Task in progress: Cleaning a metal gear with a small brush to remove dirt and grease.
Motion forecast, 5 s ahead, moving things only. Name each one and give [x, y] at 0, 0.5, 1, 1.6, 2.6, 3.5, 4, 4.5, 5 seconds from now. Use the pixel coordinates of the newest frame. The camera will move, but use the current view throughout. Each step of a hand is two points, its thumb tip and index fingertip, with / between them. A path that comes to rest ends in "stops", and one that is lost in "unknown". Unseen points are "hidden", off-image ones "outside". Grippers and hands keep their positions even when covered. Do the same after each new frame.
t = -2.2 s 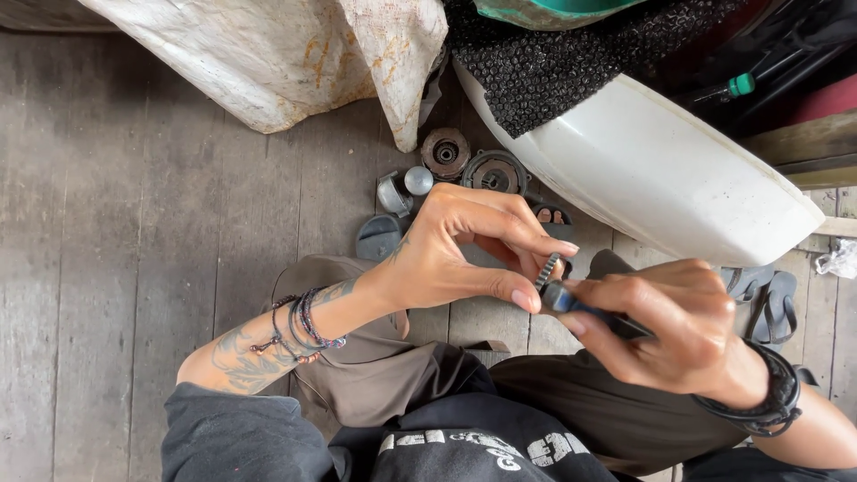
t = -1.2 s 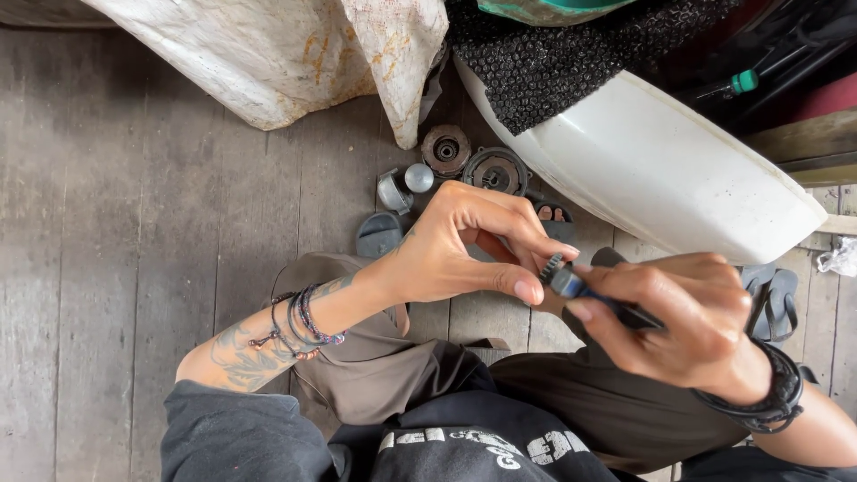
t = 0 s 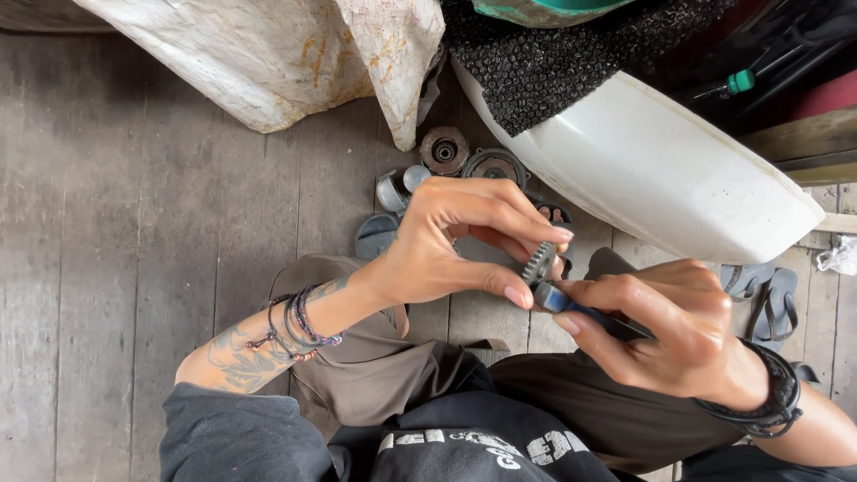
small black and blue brush: [597, 315] [598, 309] [595, 321] [602, 308] [611, 287] [605, 304] [607, 296] [611, 291] [608, 282]
left hand: [534, 304]/[559, 238] [522, 301]/[550, 236] [523, 309]/[552, 245] [521, 311]/[552, 248] [544, 298]/[566, 236] [545, 299]/[566, 238] [546, 301]/[568, 239] [546, 299]/[568, 237] [541, 286]/[561, 223]
right hand: [562, 312]/[573, 292] [565, 306]/[578, 290] [566, 312]/[572, 292] [577, 296]/[590, 285] [573, 288]/[592, 275] [570, 295]/[588, 280] [577, 285]/[596, 273] [583, 279]/[603, 275] [584, 267]/[598, 267]

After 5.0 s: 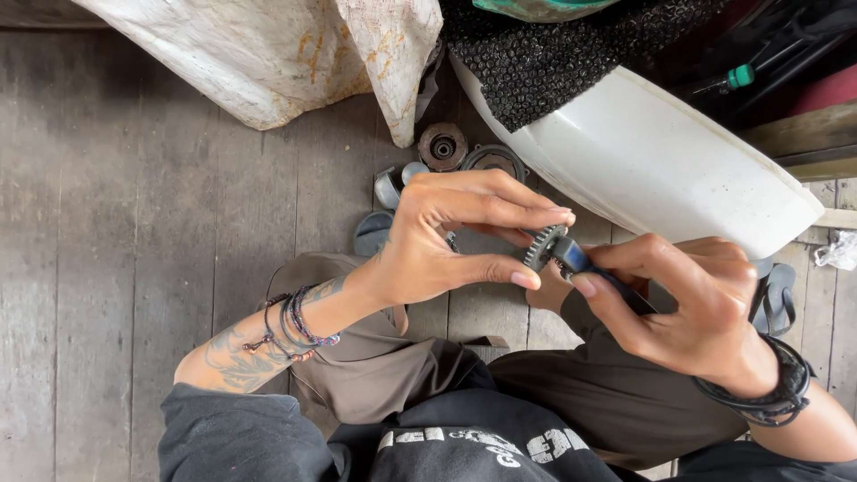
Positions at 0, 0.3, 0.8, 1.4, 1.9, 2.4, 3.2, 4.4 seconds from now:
small metal gear: [544, 249] [540, 249] [538, 248] [536, 245] [537, 256] [532, 242] [556, 260] [553, 270]
small black and blue brush: [607, 280] [607, 277] [611, 277] [604, 289] [595, 308] [587, 304] [612, 291] [610, 302]
left hand: [540, 285]/[559, 221] [538, 288]/[556, 223] [532, 285]/[548, 216] [532, 284]/[546, 215] [535, 298]/[551, 232] [527, 279]/[547, 216] [538, 288]/[569, 217] [543, 304]/[565, 241]
right hand: [583, 264]/[597, 264] [584, 263]/[598, 265] [583, 265]/[596, 263] [569, 287]/[586, 274] [563, 303]/[575, 283] [552, 302]/[568, 285] [584, 287]/[600, 272] [579, 295]/[596, 281]

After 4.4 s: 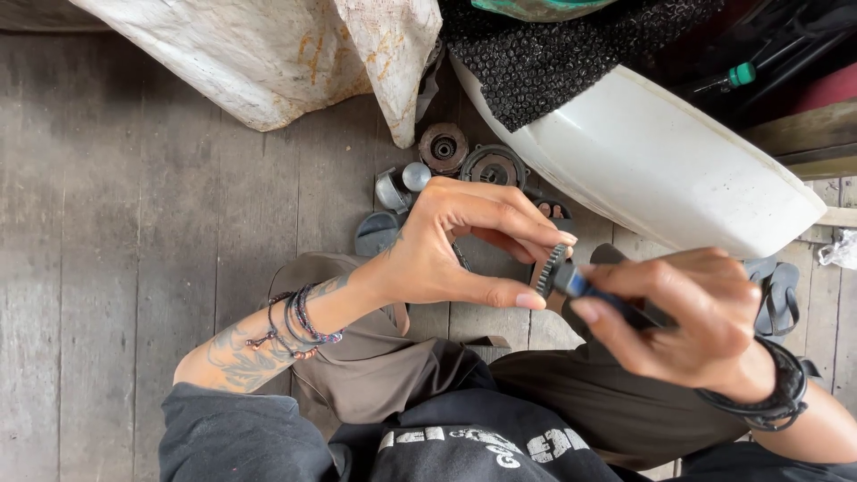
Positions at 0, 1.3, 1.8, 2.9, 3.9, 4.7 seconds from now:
small metal gear: [552, 269] [538, 255] [542, 264] [547, 251] [555, 250] [556, 259]
small black and blue brush: [609, 301] [599, 302] [615, 286] [606, 284] [609, 280] [605, 305]
left hand: [541, 303]/[564, 241] [528, 289]/[553, 222] [528, 294]/[553, 226] [539, 278]/[559, 219] [550, 278]/[570, 225] [546, 291]/[568, 231]
right hand: [578, 295]/[595, 281] [571, 298]/[582, 281] [585, 274]/[602, 270] [580, 269]/[599, 268] [582, 270]/[602, 264] [574, 295]/[586, 274]

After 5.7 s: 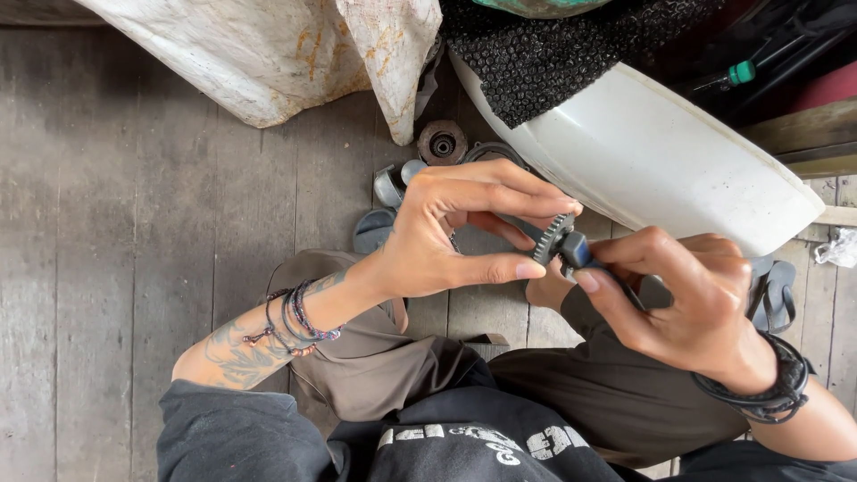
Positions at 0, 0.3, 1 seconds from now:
small metal gear: [553, 240] [548, 236] [523, 218]
small black and blue brush: [609, 276] [605, 272] [565, 255]
left hand: [541, 271]/[562, 211] [538, 269]/[556, 207] [512, 236]/[537, 181]
right hand: [586, 261]/[602, 260] [583, 262]/[598, 260] [528, 254]/[537, 239]

